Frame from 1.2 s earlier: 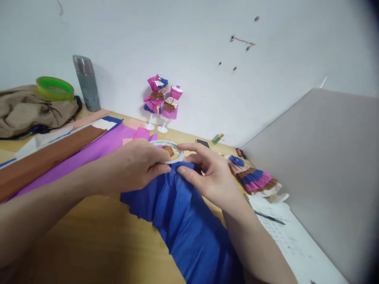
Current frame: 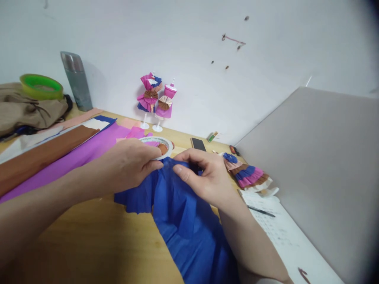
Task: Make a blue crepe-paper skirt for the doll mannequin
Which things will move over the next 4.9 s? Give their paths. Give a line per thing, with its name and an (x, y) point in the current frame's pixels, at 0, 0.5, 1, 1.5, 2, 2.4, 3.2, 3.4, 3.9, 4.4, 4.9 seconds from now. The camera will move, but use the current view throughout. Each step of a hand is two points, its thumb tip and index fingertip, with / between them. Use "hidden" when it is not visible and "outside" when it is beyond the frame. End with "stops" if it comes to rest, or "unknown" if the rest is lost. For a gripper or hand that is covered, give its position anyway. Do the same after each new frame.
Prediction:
white tape roll: (156, 148) (157, 150) (157, 149) (159, 152) (159, 150) (159, 147) (161, 150) stops
left hand: (159, 161)/(150, 166) (159, 163)/(148, 168) (160, 163)/(148, 168) (163, 164)/(148, 169) (161, 162)/(150, 167) (160, 160)/(151, 165) (162, 164)/(154, 168) (162, 164)/(154, 168) (165, 168)/(153, 172) stops
right hand: (175, 166)/(175, 170) (172, 168)/(170, 172) (176, 160)/(176, 167) (175, 163)/(179, 167) (173, 168)/(175, 172) (174, 167)/(181, 174) (175, 169)/(175, 173) (175, 167)/(179, 172) stops

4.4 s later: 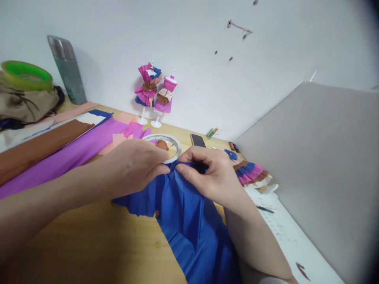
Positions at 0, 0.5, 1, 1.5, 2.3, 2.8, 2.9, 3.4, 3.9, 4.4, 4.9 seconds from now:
blue crepe paper sheet: (185, 219) (185, 220) (185, 219) (187, 222) (175, 247) (182, 243) (180, 241) (182, 229) (174, 228) (174, 233) (174, 232)
white tape roll: (162, 149) (162, 149) (163, 150) (162, 151) hidden hidden hidden hidden (151, 166) (154, 161) (156, 157)
left hand: (163, 166)/(155, 169) (164, 165)/(154, 168) (165, 166)/(154, 170) (162, 169)/(154, 176) (179, 154)/(154, 174) (181, 161)/(162, 170) (181, 166)/(157, 170) (170, 138)/(170, 174) (165, 138)/(153, 189) (182, 167)/(149, 169) (176, 167)/(152, 181)
right hand: (177, 165)/(182, 173) (176, 165)/(183, 170) (174, 165)/(187, 169) (167, 171)/(191, 163) (172, 168)/(182, 165) (174, 165)/(184, 164) (174, 165)/(183, 165) (173, 163)/(181, 166) (171, 163)/(172, 159) (170, 168)/(171, 163) (176, 170)/(176, 167)

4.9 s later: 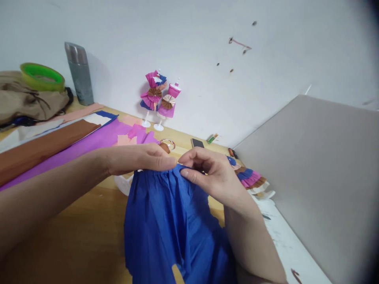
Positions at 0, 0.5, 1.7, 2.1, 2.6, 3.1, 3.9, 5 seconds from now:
blue crepe paper sheet: (178, 223) (187, 217) (188, 220) (187, 220) (187, 218) (187, 218) (185, 218) (177, 216)
left hand: (181, 166)/(158, 177) (164, 171)/(155, 171) (165, 168)/(154, 169) (166, 169)/(154, 167) (166, 167)/(154, 166) (165, 168)/(154, 168) (166, 170)/(155, 169) (168, 172)/(156, 176)
right hand: (180, 169)/(180, 167) (180, 166)/(184, 168) (179, 166)/(182, 173) (180, 165)/(182, 170) (182, 164)/(182, 167) (178, 167)/(180, 173) (176, 164)/(181, 169) (183, 160)/(185, 157)

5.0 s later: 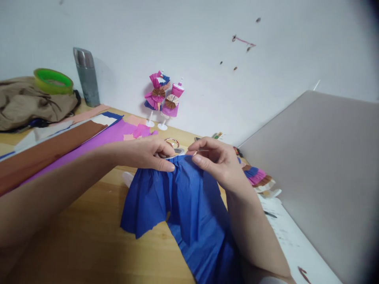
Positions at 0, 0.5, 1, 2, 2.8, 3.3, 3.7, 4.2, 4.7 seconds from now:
blue crepe paper sheet: (182, 209) (169, 214) (182, 199) (182, 199) (179, 201) (185, 213) (186, 214) (186, 206) (190, 204)
white tape roll: (174, 153) (175, 146) (176, 140) hidden hidden (167, 154) (171, 157) (173, 144) (175, 140)
left hand: (174, 169)/(162, 172) (178, 143)/(172, 158) (168, 131)/(158, 138) (161, 125)/(154, 130) (163, 127)/(161, 119) (166, 157)/(167, 164) unknown
right hand: (188, 157)/(189, 154) (180, 161)/(180, 164) (188, 151)/(190, 151) (183, 152)/(187, 153) (183, 151)/(184, 155) (173, 163)/(180, 163) (173, 162)/(180, 162) (179, 156)/(185, 156) (182, 151)/(187, 152)

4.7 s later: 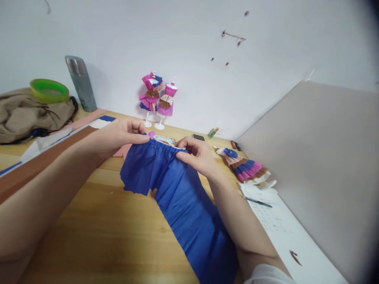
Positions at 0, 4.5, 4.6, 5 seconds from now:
blue crepe paper sheet: (182, 201) hidden hidden (159, 222)
white tape roll: (168, 143) hidden hidden (144, 166)
right hand: (174, 153)/(180, 153) (187, 180)/(182, 173) (188, 180)/(182, 172) (186, 182)/(178, 174)

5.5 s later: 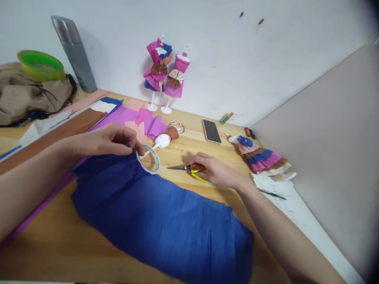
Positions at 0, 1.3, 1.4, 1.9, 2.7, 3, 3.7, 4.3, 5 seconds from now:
blue crepe paper sheet: (163, 219) (172, 219) (171, 219) (170, 223) (167, 224) (169, 224) (171, 228) (169, 225) (165, 225)
white tape roll: (149, 159) (165, 163) (164, 163) (164, 167) stops
doll mannequin with brown bodice: (165, 139) (165, 139) (165, 139) (164, 139) (168, 132) (179, 113) (162, 126) (155, 120) (159, 122)
left hand: (134, 147)/(124, 150) (150, 161)/(144, 161) (149, 162)/(145, 162) (152, 170)/(150, 171) (150, 171)/(147, 173) (148, 175)/(148, 179) (149, 185)/(152, 193) (154, 169)/(152, 177) (148, 166)/(146, 170)
right hand: (198, 171)/(190, 169) (166, 155)/(164, 157) (167, 155)/(165, 156) (166, 145)/(168, 149) (166, 135)/(170, 137) (176, 124)/(180, 120) (161, 137)/(161, 128) (155, 130)/(156, 120) (167, 166)/(161, 168)

